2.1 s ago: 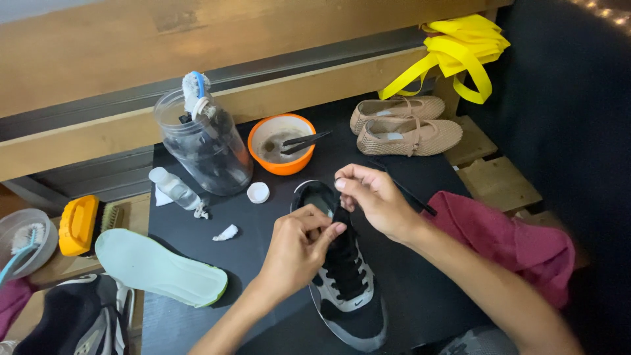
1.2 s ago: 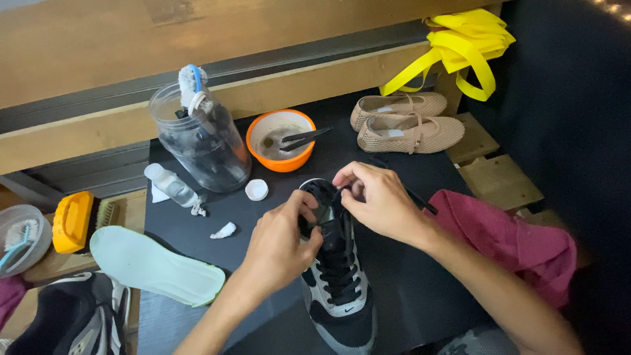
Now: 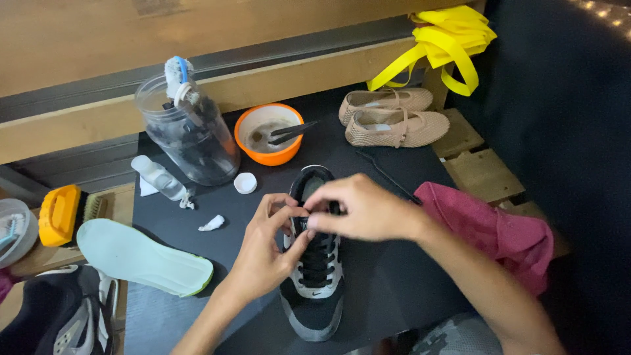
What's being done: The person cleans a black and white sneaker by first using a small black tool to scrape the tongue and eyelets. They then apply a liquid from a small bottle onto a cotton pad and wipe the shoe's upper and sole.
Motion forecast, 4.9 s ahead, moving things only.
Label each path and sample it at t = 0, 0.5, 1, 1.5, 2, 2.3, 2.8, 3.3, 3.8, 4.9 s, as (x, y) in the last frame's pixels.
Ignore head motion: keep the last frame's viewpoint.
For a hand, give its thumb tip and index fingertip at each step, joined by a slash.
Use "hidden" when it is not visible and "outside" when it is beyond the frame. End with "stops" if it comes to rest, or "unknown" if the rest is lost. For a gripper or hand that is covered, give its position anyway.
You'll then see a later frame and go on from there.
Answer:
folded white cotton pad: (212, 224) (212, 224) (212, 224) (212, 224) (212, 224) (212, 224) (212, 224) (212, 224) (224, 223) (293, 248)
left hand: (310, 233)/(309, 216) (300, 233)/(299, 212) (296, 233)/(297, 204) (295, 234)/(291, 208) (289, 234)/(281, 205) (289, 234)/(278, 207) (288, 231)/(274, 211) (245, 224)/(225, 209) (220, 226)/(218, 232) (294, 250)/(300, 250)
right hand: (310, 225)/(303, 212) (323, 230)/(315, 230) (309, 228)/(306, 222) (315, 234)/(310, 207) (316, 233)/(312, 211) (315, 233)/(312, 213) (334, 242)/(320, 211) (330, 238)/(318, 203) (329, 234)/(316, 198) (303, 255)/(294, 223)

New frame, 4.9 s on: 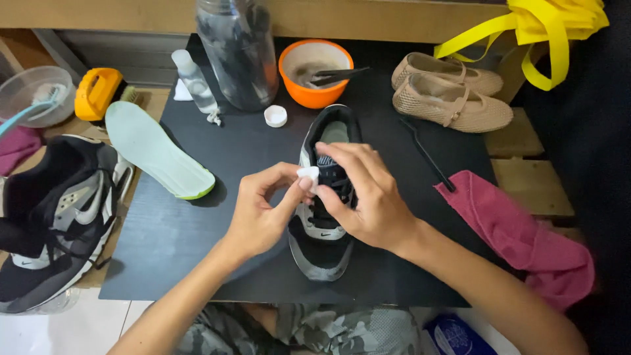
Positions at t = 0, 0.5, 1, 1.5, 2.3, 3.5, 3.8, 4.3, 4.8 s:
folded white cotton pad: (309, 177) (320, 148) (297, 112) (295, 116) hidden (299, 133) (286, 137) (280, 137) (292, 126)
small clear flip-cap bottle: (196, 84) (196, 84) (189, 73) (277, 140) (287, 163) (285, 163) (282, 162) (281, 159) (271, 179)
left hand: (309, 180)/(315, 183) (260, 123)/(264, 125) (207, 71)/(194, 75) (295, 143)/(283, 133) (307, 167)/(295, 153) (300, 162)/(284, 129) (299, 160)/(283, 126) (296, 159)/(279, 123) (282, 152)/(292, 132)
right hand: (318, 187)/(319, 150) (324, 149)/(325, 141) (303, 116)/(312, 100) (286, 143)/(285, 110) (278, 142)/(276, 129) (292, 144)/(282, 121) (286, 133)/(278, 125) (281, 147)/(275, 126) (286, 137)/(290, 141)

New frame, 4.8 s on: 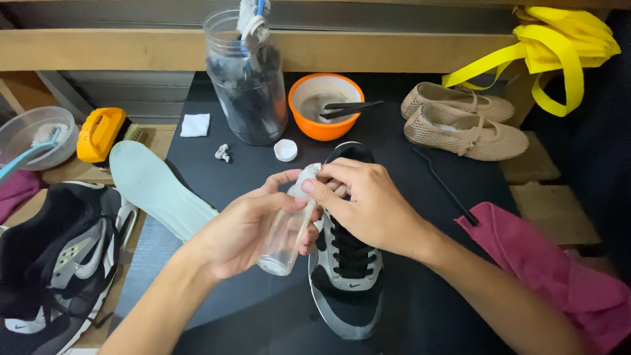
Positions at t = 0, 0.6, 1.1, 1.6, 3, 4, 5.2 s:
black and white sneaker: (347, 248) (347, 248) (347, 248) (347, 248) (347, 248) (350, 220) (413, 209)
folded white cotton pad: (311, 174) (309, 172) (310, 172) (319, 163) (381, 163) (463, 265) (452, 207)
small clear flip-cap bottle: (288, 229) (287, 227) (286, 227) (298, 195) (229, 143) (234, 147) (234, 147)
left hand: (301, 202)/(307, 175) (302, 201)/(307, 176) (304, 201)/(309, 174) (313, 212)/(301, 165) (257, 163)/(228, 145) (363, 285)/(352, 240) (435, 213)/(431, 161)
right hand: (306, 187)/(308, 188) (303, 184)/(307, 187) (305, 181)/(309, 186) (314, 163)/(308, 156) (380, 170)/(366, 165) (469, 271)/(444, 267) (446, 210)/(446, 192)

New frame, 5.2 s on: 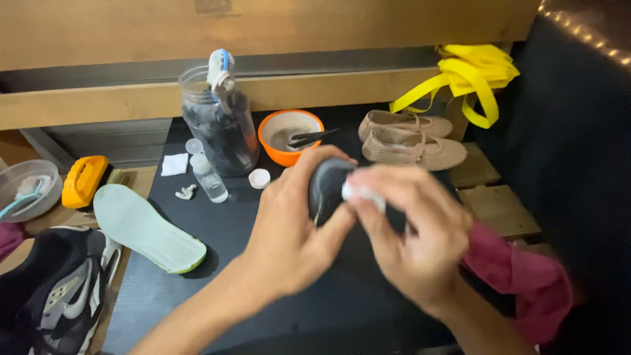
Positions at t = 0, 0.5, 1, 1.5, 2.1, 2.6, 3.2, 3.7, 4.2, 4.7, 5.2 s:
black and white sneaker: (330, 197) (315, 164) (309, 169) (307, 163) (317, 183) (322, 177) (325, 169) (322, 168) (319, 169) (310, 169) (306, 170)
folded white cotton pad: (362, 194) (327, 132) (334, 125) (334, 121) (323, 156) (330, 148) (341, 113) (334, 114) (339, 115) (329, 130) (330, 137)
left hand: (355, 202)/(351, 165) (336, 151)/(334, 115) (298, 121)/(326, 117) (277, 107)/(325, 122) (287, 111)/(334, 124) (291, 102)/(333, 126) (304, 84)/(327, 125) (288, 79)/(326, 122) (284, 78)/(324, 120) (276, 79)/(326, 119) (270, 74)/(322, 111)
right hand: (357, 197)/(358, 185) (319, 127)/(319, 122) (322, 120)/(327, 118) (325, 118)/(325, 116) (311, 159)/(309, 150) (315, 143)/(318, 137) (337, 109)/(334, 106) (333, 113)/(331, 109) (335, 110)/(336, 113) (326, 125)/(328, 130) (326, 134)/(333, 143)

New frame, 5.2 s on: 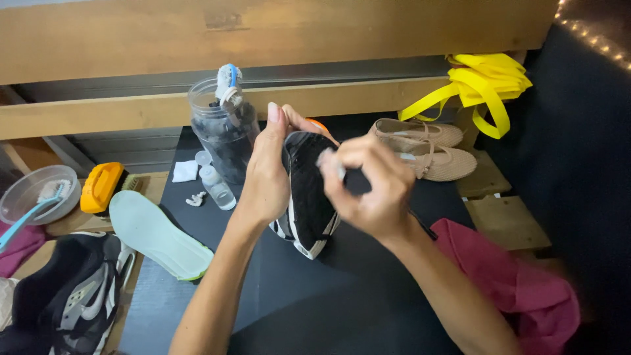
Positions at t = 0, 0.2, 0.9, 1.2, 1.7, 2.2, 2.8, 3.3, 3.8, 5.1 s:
black and white sneaker: (308, 194) (309, 193) (312, 197) (311, 188) (292, 188) (317, 193) (330, 177) (331, 182) (322, 182) (315, 170)
folded white cotton pad: (331, 164) (328, 167) (331, 157) (331, 143) (312, 140) (340, 138) (351, 133) (344, 146) (334, 169) (332, 179)
left hand: (274, 105)/(325, 137) (273, 104)/(319, 133) (280, 105)/(322, 127) (281, 96)/(315, 130) (258, 98)/(289, 127) (286, 105)/(330, 128) (304, 100)/(336, 132) (309, 101)/(349, 133) (305, 93)/(343, 129) (299, 93)/(329, 123)
right hand: (327, 161)/(335, 169) (322, 164)/(326, 167) (325, 153)/(326, 155) (330, 142)/(328, 140) (314, 149)/(307, 136) (333, 139)/(333, 136) (348, 135)/(346, 128) (343, 148)/(341, 139) (331, 165)/(328, 159) (325, 181)/(322, 173)

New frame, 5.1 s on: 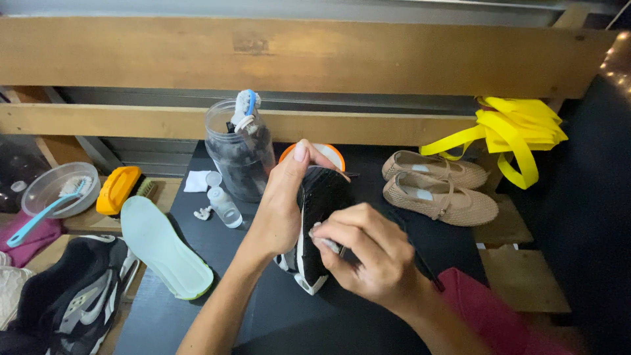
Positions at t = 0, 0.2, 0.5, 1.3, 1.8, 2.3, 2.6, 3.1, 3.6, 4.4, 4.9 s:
folded white cotton pad: (326, 240) (336, 222) (349, 212) (342, 205) (350, 201) (343, 206) (333, 217) (327, 227) (333, 223) (338, 212) (340, 211)
left hand: (301, 149)/(332, 175) (306, 148)/(336, 177) (308, 149)/(339, 185) (293, 139)/(327, 166) (300, 142)/(337, 169) (300, 145)/(330, 174) (299, 144)/(334, 172) (299, 144)/(330, 173) (305, 147)/(331, 177) (301, 145)/(330, 170) (312, 148)/(339, 173)
right hand: (319, 242)/(317, 231) (331, 218)/(329, 213) (344, 207)/(342, 207) (338, 201)/(335, 205) (347, 195)/(343, 195) (338, 204)/(339, 201) (330, 216)/(329, 211) (324, 228)/(321, 222) (329, 222)/(326, 216) (333, 209)/(335, 209) (331, 208)/(335, 206)

